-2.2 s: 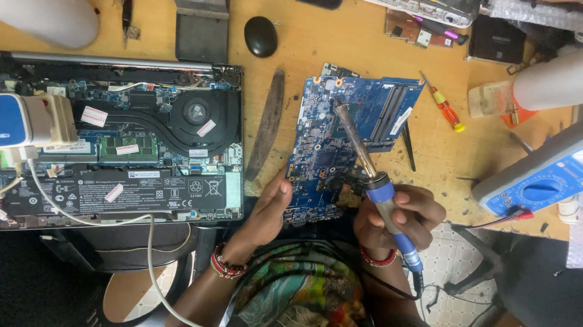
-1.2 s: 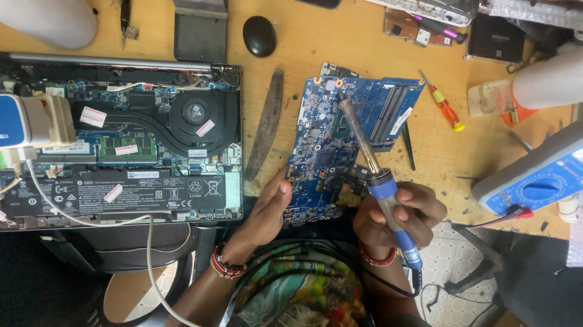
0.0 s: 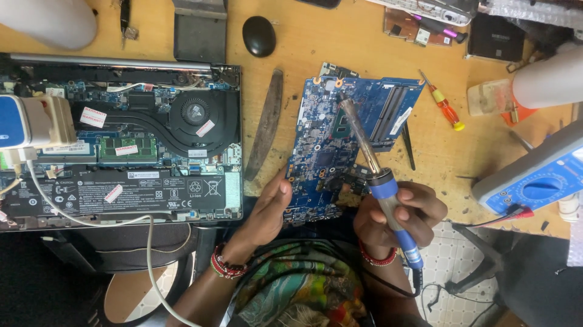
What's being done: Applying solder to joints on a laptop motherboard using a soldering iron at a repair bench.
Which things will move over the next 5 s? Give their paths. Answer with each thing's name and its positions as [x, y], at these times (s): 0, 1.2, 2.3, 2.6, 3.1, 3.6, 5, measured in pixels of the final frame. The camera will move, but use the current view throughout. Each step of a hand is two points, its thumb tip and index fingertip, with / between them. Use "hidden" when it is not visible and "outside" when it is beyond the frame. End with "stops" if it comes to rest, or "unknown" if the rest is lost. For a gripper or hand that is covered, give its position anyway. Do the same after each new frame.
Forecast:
blue-handled soldering iron: [382, 183] [383, 182] [386, 183] [385, 182] [389, 184] [395, 178] [387, 172]
right hand: [379, 219]/[403, 219] [378, 220]/[401, 217] [384, 220]/[408, 220] [383, 220]/[407, 220] [384, 220]/[410, 221] [386, 213]/[414, 218] [395, 213]/[416, 200]

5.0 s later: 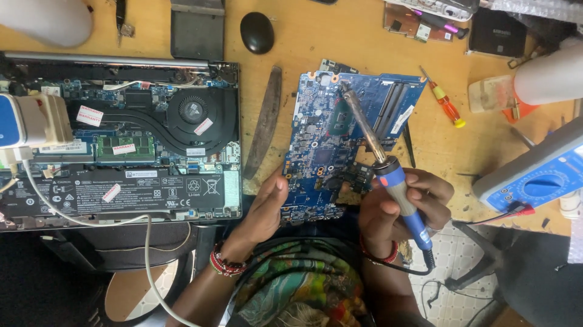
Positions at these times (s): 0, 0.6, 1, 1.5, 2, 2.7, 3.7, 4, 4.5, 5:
blue laptop motherboard: [333, 138] [334, 138] [334, 137] [336, 139] [330, 146] [327, 154] stops
blue-handled soldering iron: [387, 170] [387, 168] [390, 168] [398, 167] [406, 165] stops
left hand: [274, 180]/[286, 147] [274, 177]/[289, 147] [279, 179]/[294, 149] [278, 190]/[293, 164] [287, 194]/[307, 156] [300, 210]/[323, 160] [304, 200]/[323, 158] stops
right hand: [396, 211]/[417, 198] [391, 206]/[411, 192] [399, 207]/[415, 191] [421, 207]/[426, 187] [439, 201]/[433, 180] [436, 199]/[431, 181] [432, 197]/[429, 182] [432, 197]/[431, 181] [433, 195]/[430, 181] [440, 190]/[434, 178]

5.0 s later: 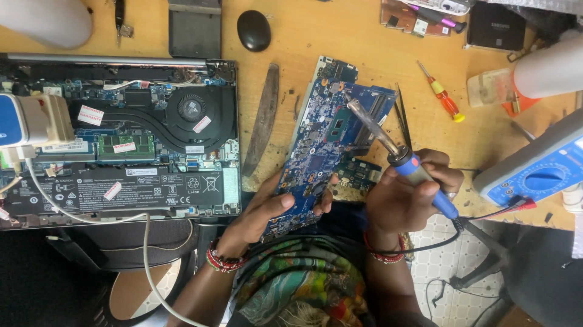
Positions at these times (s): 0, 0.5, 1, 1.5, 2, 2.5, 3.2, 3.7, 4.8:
left hand: [300, 195]/[320, 157] [303, 198]/[324, 159] [305, 201]/[322, 160] [295, 192]/[331, 161] stops

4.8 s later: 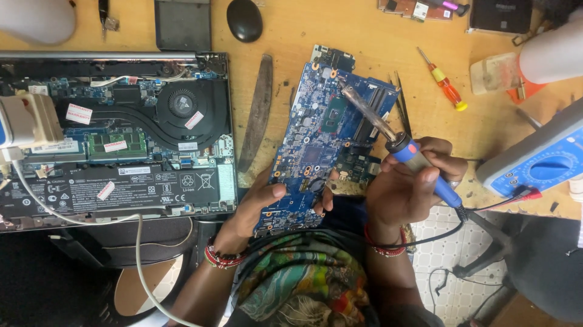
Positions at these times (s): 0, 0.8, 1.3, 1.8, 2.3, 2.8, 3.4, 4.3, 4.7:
blue-handled soldering iron: [403, 148] [402, 149] [402, 149] [403, 150] [404, 150] [405, 149] [403, 148] [469, 122] [489, 111]
left hand: [290, 193]/[329, 153] [291, 191]/[325, 148] [293, 189]/[326, 148] [294, 194]/[324, 149] [293, 193]/[326, 150] [292, 193]/[325, 150] [286, 193]/[328, 156] [294, 184]/[326, 152] [297, 192]/[317, 139]
right hand: [438, 173]/[432, 163] [436, 175]/[433, 163] [437, 174]/[432, 163] [440, 173]/[434, 164] [441, 173]/[435, 162] [442, 174]/[436, 163] [438, 173]/[433, 163] [476, 159]/[503, 149] [469, 148]/[495, 160]

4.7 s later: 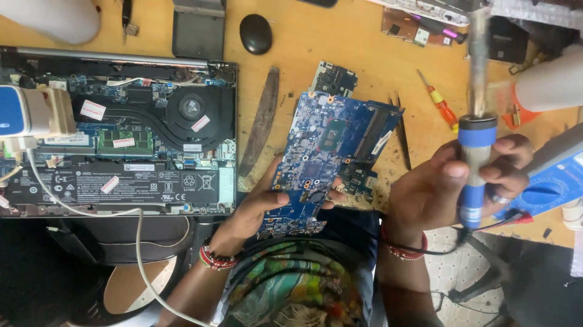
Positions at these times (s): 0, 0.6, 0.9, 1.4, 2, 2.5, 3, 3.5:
blue-handled soldering iron: [476, 133] [414, 150] [412, 152] [414, 157] [414, 163] [412, 163] stops
left hand: [292, 198]/[315, 148] [281, 179]/[289, 147] [284, 181]/[284, 151] [285, 182]/[289, 149] [286, 183]/[291, 148] [287, 182]/[294, 145] [288, 182]/[300, 154] [290, 183]/[307, 183]
right hand: [457, 167]/[481, 180] [429, 182]/[461, 171] [431, 185]/[459, 175] [438, 191]/[463, 180] [445, 192]/[460, 183] [442, 193]/[455, 185] stops

